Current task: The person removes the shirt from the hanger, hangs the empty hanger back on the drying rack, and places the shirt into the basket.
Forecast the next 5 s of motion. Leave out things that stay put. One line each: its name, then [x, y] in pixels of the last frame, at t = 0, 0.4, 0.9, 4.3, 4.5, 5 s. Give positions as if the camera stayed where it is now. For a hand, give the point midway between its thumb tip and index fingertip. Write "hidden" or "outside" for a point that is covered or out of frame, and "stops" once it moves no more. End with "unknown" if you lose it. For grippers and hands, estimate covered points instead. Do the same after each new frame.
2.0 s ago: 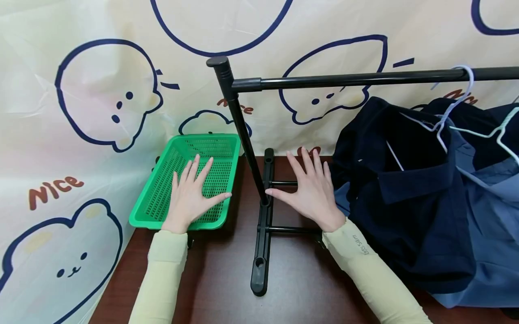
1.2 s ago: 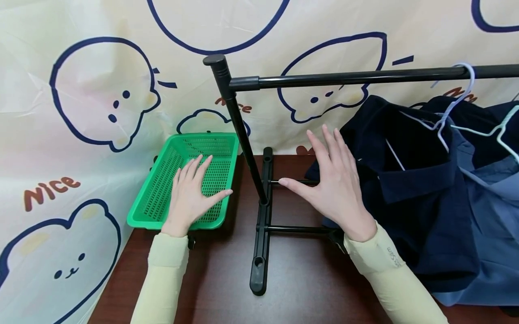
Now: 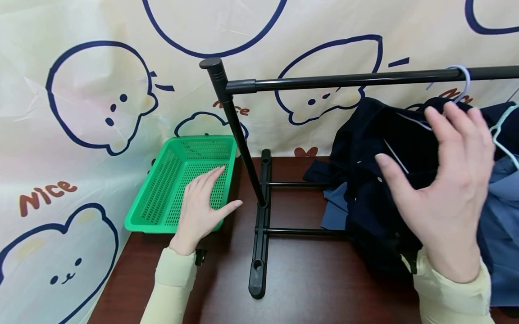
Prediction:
navy collared shirt: [381, 198] [381, 198] [389, 195] [275, 210] [282, 226] [290, 230]
light blue wire hanger: [431, 128] [431, 128] [429, 131] [344, 161] [328, 178] [319, 190]
left hand: [227, 184] [234, 190] [241, 198] unknown
right hand: [403, 133] [440, 136] [434, 139] [354, 162] [341, 174] [330, 187]

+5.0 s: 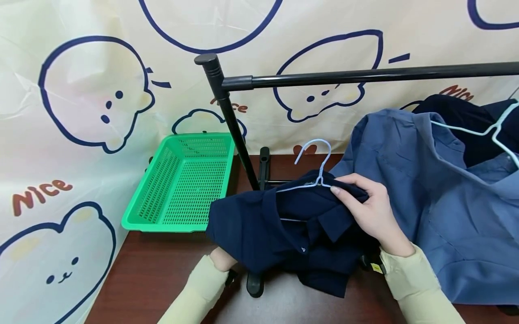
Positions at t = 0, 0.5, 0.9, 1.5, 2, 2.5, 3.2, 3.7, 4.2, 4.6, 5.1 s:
navy collared shirt: [288, 229] [286, 232] [286, 235] [287, 241] [287, 236] [286, 233] stops
light blue wire hanger: [317, 189] [320, 188] [313, 192] [293, 192] [281, 186] [279, 179] [279, 183] [278, 182] [273, 182] [264, 183] [256, 184]
right hand: [329, 186] [332, 184] [323, 188] [304, 187] [316, 188] [328, 187] [328, 191] [328, 190] [322, 189] [315, 193] [319, 195]

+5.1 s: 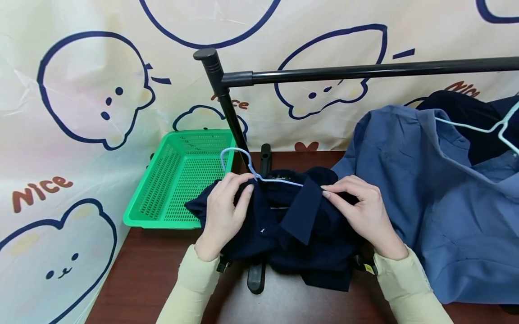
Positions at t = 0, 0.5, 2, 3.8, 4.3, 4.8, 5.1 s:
navy collared shirt: [284, 230] [281, 227] [279, 227] [274, 226] [270, 232] [276, 232] [277, 232]
light blue wire hanger: [256, 182] [242, 182] [246, 180] [255, 179] [270, 187] [262, 185] [266, 185]
left hand: [248, 181] [232, 180] [240, 181] [244, 182] [258, 190] [251, 187] [252, 188]
right hand: [320, 193] [336, 188] [330, 180] [294, 202] [276, 218] [335, 177] [354, 172]

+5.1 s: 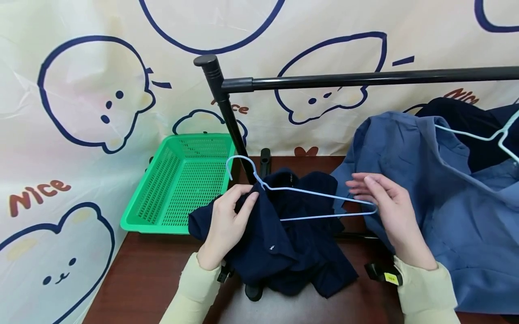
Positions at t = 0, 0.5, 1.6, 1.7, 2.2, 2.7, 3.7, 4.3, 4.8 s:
navy collared shirt: [276, 238] [275, 240] [275, 244] [275, 245] [278, 247] [282, 246] [287, 243] [291, 240] [291, 240]
light blue wire hanger: [265, 190] [269, 193] [284, 203] [285, 203] [295, 204] [320, 200] [374, 181] [377, 175] [375, 175]
left hand: [252, 193] [256, 196] [270, 206] [271, 207] [272, 210] [264, 207] [262, 216] [264, 188] [277, 147]
right hand: [353, 177] [313, 196] [280, 199] [280, 199] [289, 197] [313, 187] [373, 164] stops

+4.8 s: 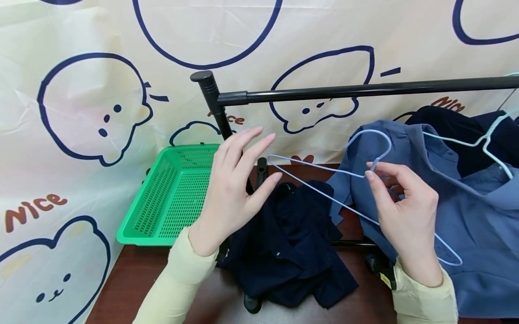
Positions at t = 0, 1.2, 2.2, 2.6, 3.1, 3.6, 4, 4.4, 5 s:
light blue wire hanger: [367, 181] [375, 168] [425, 128] [422, 126] [420, 136] [419, 138] [412, 142] stops
left hand: [271, 156] [307, 97] [306, 88] stops
right hand: [365, 170] [375, 155] [431, 107] [429, 107] [425, 119] [423, 124] [442, 117] [428, 119] [318, 171]

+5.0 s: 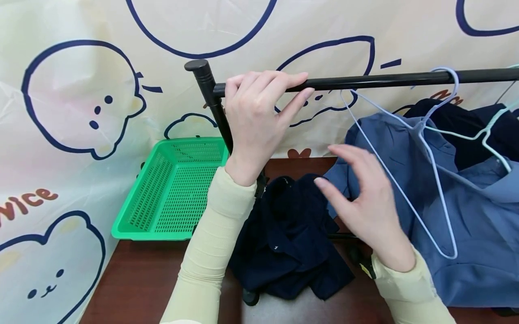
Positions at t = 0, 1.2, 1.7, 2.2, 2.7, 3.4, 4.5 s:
navy collared shirt: [282, 239] [282, 239] [283, 230] [278, 236] [280, 240] [275, 230] [160, 165]
left hand: [305, 79] [293, 133] [285, 209] [265, 241] [263, 241] [250, 217] [132, 185]
right hand: [318, 165] [281, 219] [282, 219] [282, 220] [282, 224] [274, 216] [190, 173]

